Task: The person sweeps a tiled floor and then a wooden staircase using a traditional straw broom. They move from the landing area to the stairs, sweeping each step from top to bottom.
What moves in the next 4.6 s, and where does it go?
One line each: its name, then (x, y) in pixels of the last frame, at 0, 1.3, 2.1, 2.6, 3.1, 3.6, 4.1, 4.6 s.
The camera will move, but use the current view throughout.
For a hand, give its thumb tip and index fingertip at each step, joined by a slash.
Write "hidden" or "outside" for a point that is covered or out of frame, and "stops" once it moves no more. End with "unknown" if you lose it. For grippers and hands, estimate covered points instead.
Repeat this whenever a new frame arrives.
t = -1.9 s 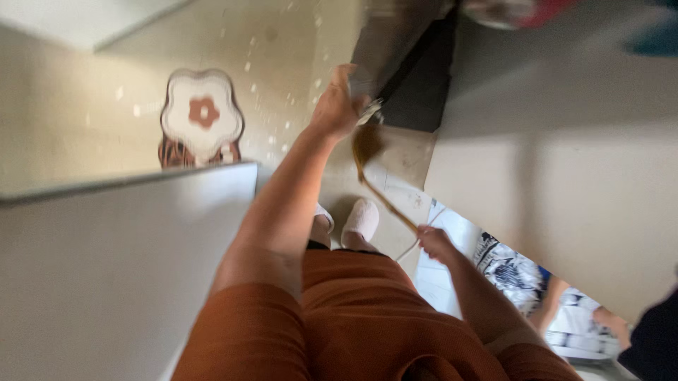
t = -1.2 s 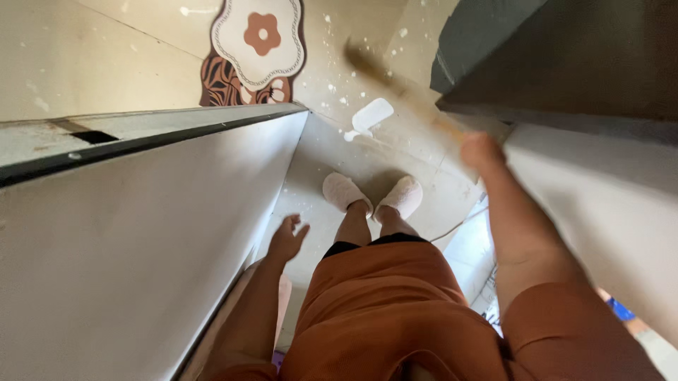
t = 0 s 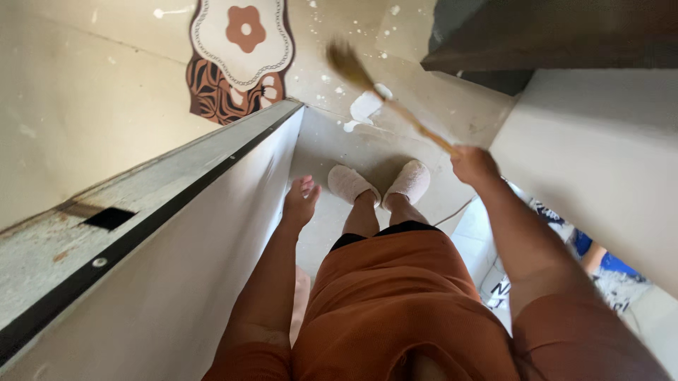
straw broom with wooden handle: (397, 108) (434, 68) (480, 130) (386, 150) (384, 47) outside outside outside
left hand: (318, 189)/(308, 179) (324, 148)/(315, 135) (609, 91)/outside (593, 149)/(650, 82) (653, 122)/(668, 111) (546, 19)/(566, 11) (306, 55)/(298, 55) (268, 61)/(260, 60)
right hand: (451, 160)/(453, 156) (479, 141)/(480, 145) (547, 194)/(545, 180) (477, 175)/(466, 171) (450, 114)/(438, 101) (477, 27)/(468, 26) (383, 13)/(377, 14) (372, 6)/outside

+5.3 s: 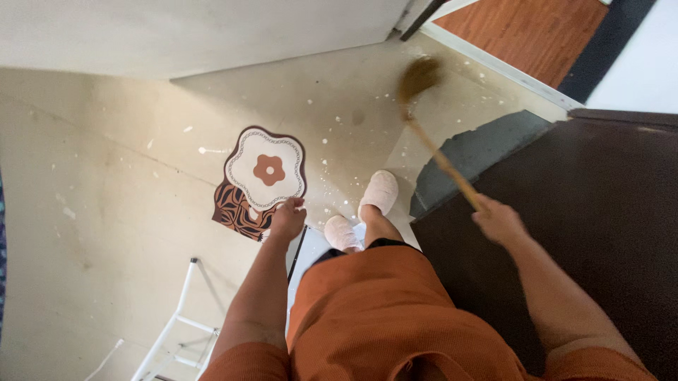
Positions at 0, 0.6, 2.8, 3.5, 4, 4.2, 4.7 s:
straw broom with wooden handle: (429, 145) (347, 125) (391, 122) (410, 122) (343, 125) (378, 119) (396, 132)
left hand: (305, 211)/(301, 201) (261, 194)/(257, 184) outside outside outside outside outside
right hand: (473, 214)/(477, 194) (392, 170)/(392, 160) (422, 179)/(423, 175) (456, 173)/(456, 169) (393, 168)/(388, 163) (422, 168)/(416, 161) (438, 188)/(431, 181)

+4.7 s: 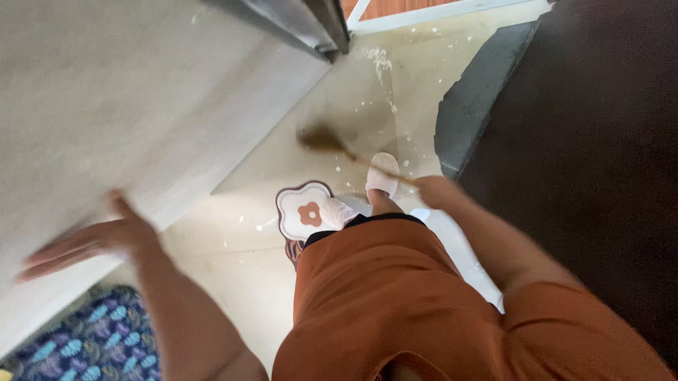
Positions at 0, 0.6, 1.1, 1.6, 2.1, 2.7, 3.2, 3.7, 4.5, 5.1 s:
straw broom with wooden handle: (366, 162) (400, 104) (424, 87) (410, 201) (448, 67) (506, 47) (482, 28) outside (440, 16) (528, 4)
left hand: (115, 192)/(36, 257) (317, 141)/(287, 106) (348, 112)/(337, 72) (369, 109)/(362, 71) (369, 98)/(358, 63) (380, 63)/(360, 29) (419, 67)/(396, 45) (408, 68)/(389, 59) (408, 49)/(387, 42) (408, 49)/(385, 40)
right hand: (424, 187)/(418, 181) (440, 163)/(440, 157) (429, 193)/(439, 184) (404, 221)/(403, 221) (422, 157)/(431, 145) (475, 128)/(481, 119) (490, 103)/(485, 109) (541, 78)/(540, 71) (477, 104)/(473, 103) (527, 87)/(513, 87)

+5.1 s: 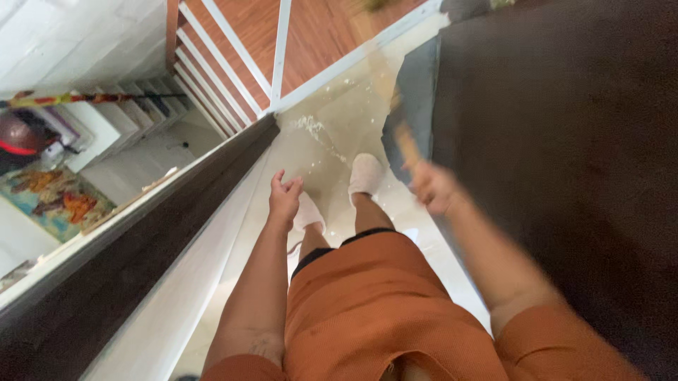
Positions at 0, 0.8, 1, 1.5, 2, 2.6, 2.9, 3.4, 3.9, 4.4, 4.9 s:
straw broom with wooden handle: (390, 95) (319, 126) (398, 98) (385, 122) (411, 157) (402, 128) (400, 62) (412, 86) (444, 62) (429, 31) (316, 86)
left hand: (300, 179)/(282, 170) (302, 179)/(282, 169) (309, 174)/(289, 163) (329, 157)/(307, 142) (316, 109)/(295, 88) (301, 80)/(283, 63) (301, 85)/(282, 66) (301, 78)/(280, 60) (282, 51)/(260, 46) (270, 101)/(241, 87) (261, 106)/(233, 98)
right hand: (419, 165)/(408, 167) (385, 202)/(376, 203) (419, 157)/(415, 160) (421, 180)/(418, 188) (440, 227)/(438, 234) (420, 226)/(427, 221) (427, 151)/(434, 146) (436, 160)/(440, 160) (483, 146)/(491, 134) (491, 130)/(493, 111) (414, 139)/(406, 120)

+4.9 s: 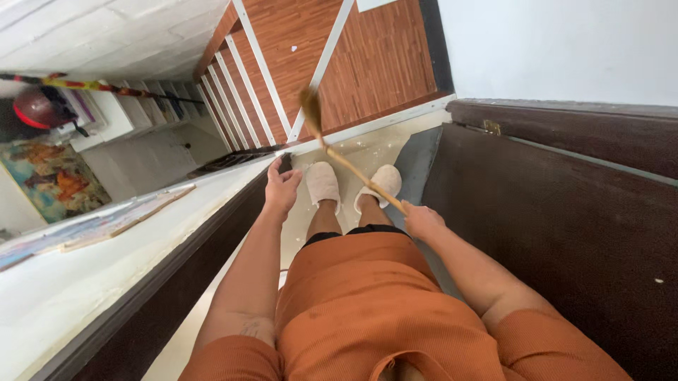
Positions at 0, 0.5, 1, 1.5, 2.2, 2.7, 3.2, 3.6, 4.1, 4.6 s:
straw broom with wooden handle: (341, 161) (412, 120) (408, 108) (438, 72) (432, 7) outside outside outside (393, 7) outside
left hand: (300, 173)/(278, 160) (291, 171)/(267, 156) (285, 144)/(261, 126) (235, 50)/(214, 33) outside outside outside outside outside outside
right hand: (407, 220)/(404, 202) (458, 176)/(463, 158) (472, 181)/(467, 179) (502, 204)/(516, 179) (532, 69)/(517, 49) (426, 17)/(419, 13) outside outside (402, 56)/(402, 56) (358, 32)/(367, 35)

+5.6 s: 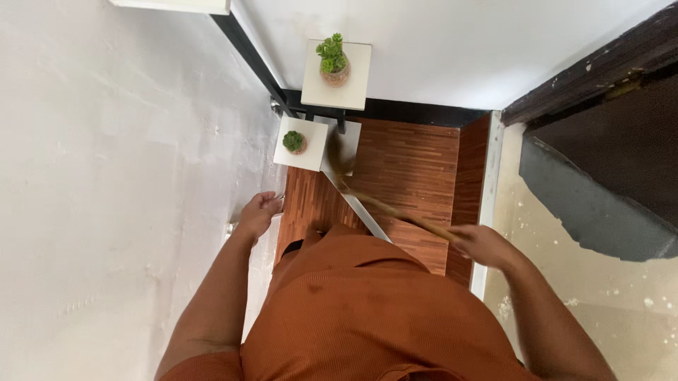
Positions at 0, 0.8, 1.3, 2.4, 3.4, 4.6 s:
straw broom with wooden handle: (383, 207) (290, 203) (291, 203) (384, 219) (406, 212) (386, 154)
left hand: (280, 200)/(274, 195) (255, 225)/(251, 217) (248, 230)/(245, 223) (258, 208)/(254, 201) (297, 184)/(290, 175) (252, 44)/(244, 33)
right hand: (451, 239)/(448, 229) (342, 218)/(338, 213) (364, 231)/(360, 226) (457, 254)/(454, 244) (479, 280)/(468, 271) (402, 213)/(407, 223)

